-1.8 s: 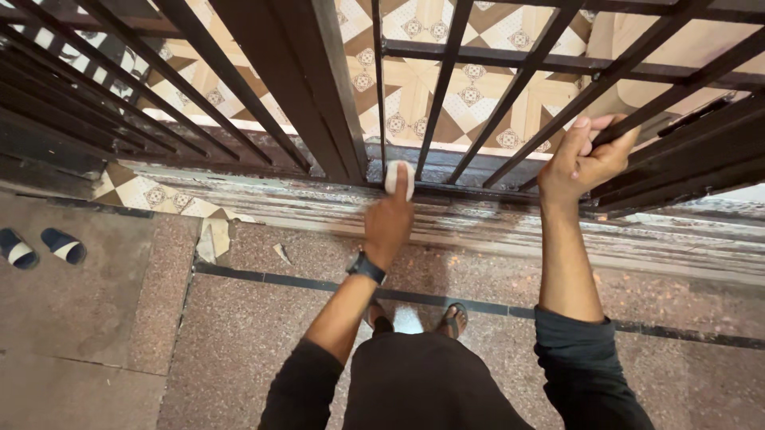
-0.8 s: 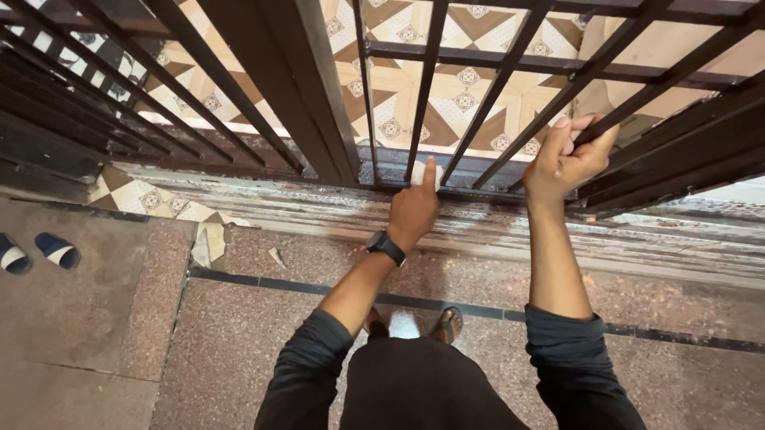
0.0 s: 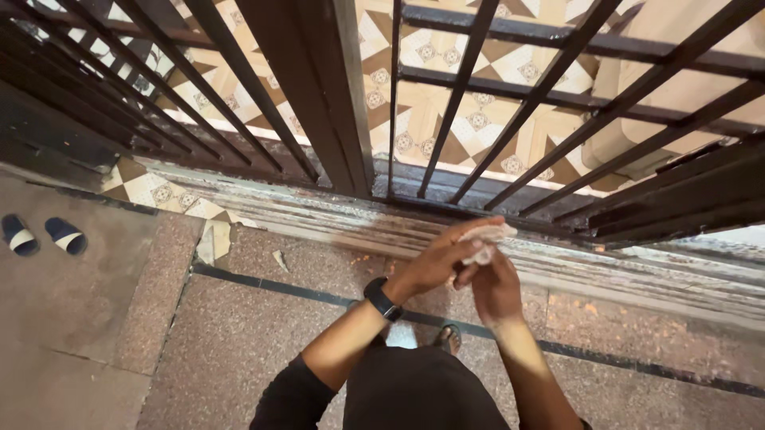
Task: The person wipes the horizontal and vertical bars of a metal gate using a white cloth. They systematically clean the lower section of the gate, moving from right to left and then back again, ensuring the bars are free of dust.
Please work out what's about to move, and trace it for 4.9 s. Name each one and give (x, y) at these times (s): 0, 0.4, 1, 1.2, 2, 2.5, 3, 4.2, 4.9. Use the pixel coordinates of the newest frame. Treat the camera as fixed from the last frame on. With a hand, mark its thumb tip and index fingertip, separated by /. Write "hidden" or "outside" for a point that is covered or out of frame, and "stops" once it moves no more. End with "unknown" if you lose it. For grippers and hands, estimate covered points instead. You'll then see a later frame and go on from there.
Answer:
white cloth: (486, 240) (512, 229) (472, 195) (471, 191) (486, 212) (501, 195) (515, 204) (554, 210) (572, 204)
left hand: (481, 243)/(500, 219) (426, 189)/(393, 157) (456, 124)/(399, 79) (455, 122)/(395, 76) (460, 120)/(397, 75) (461, 119)/(400, 76) (461, 120)/(399, 74) stops
right hand: (493, 247)/(472, 239) (509, 234)/(521, 232) (466, 212)/(476, 182) (466, 204)/(471, 177) (482, 219)/(488, 203) (501, 202)/(491, 185) (503, 212)/(523, 189) (538, 219)/(559, 191) (572, 214)/(565, 194)

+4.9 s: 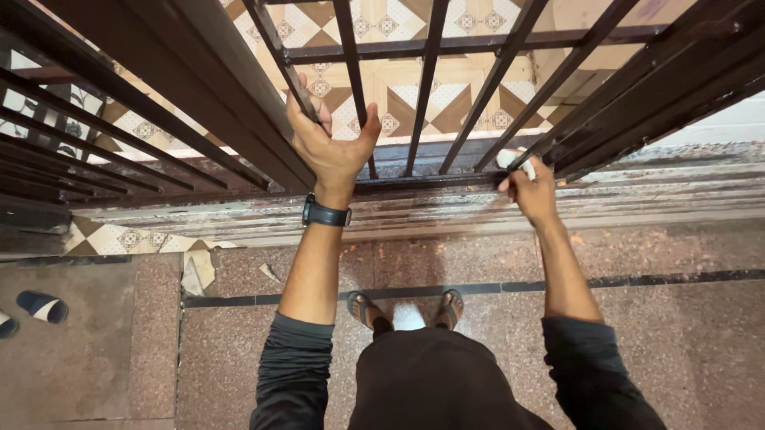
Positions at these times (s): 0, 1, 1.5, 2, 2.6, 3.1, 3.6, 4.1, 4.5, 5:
white cloth: (515, 161) (537, 190) (510, 187) (376, 192) (528, 185) (500, 195) (517, 183) (519, 173) (522, 178) (489, 171)
right hand: (517, 171)/(506, 153) (533, 189)/(526, 191) (513, 187)/(508, 187) (373, 191)/(369, 192) (520, 189)/(527, 173) (490, 201)/(498, 182) (507, 191)/(515, 171) (514, 181)/(518, 172) (515, 189)/(523, 169) (476, 186)/(491, 160)

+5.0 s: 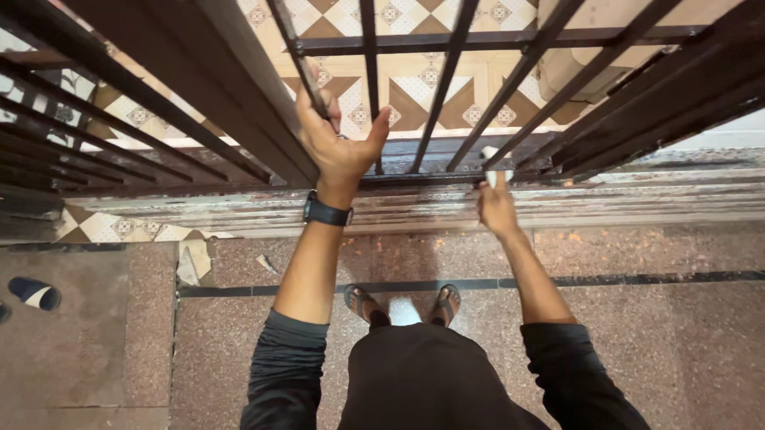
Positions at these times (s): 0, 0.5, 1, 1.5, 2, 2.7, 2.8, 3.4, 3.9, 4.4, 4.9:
white cloth: (495, 167) (470, 173) (446, 178) (522, 161) (575, 171) (570, 170) (569, 170) (565, 170) (573, 166) (596, 145) (599, 126)
right hand: (482, 182)/(497, 157) (356, 197)/(359, 169) (439, 193)/(441, 168) (508, 180)/(525, 168) (569, 188)/(582, 166) (556, 163)/(548, 150) (553, 170)/(553, 149) (547, 172)/(548, 159) (572, 173)/(569, 158) (591, 144)/(592, 129) (591, 131)/(599, 110)

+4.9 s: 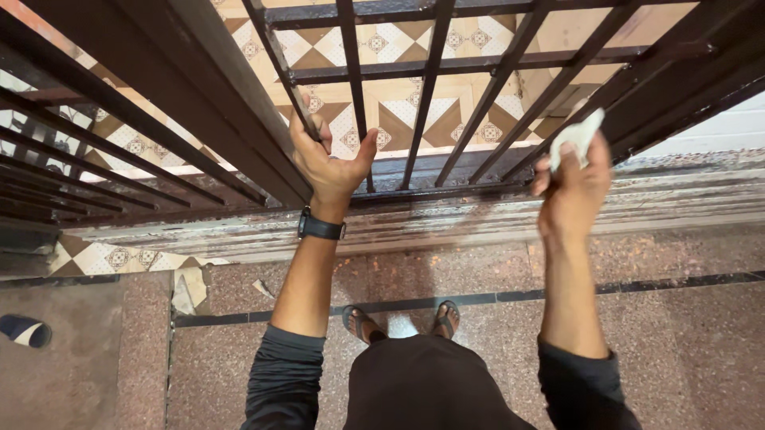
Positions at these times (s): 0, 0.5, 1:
white cloth: (575, 140) (527, 172) (607, 101)
right hand: (568, 144)/(574, 124) (521, 166)/(521, 160) (594, 94)/(596, 87)

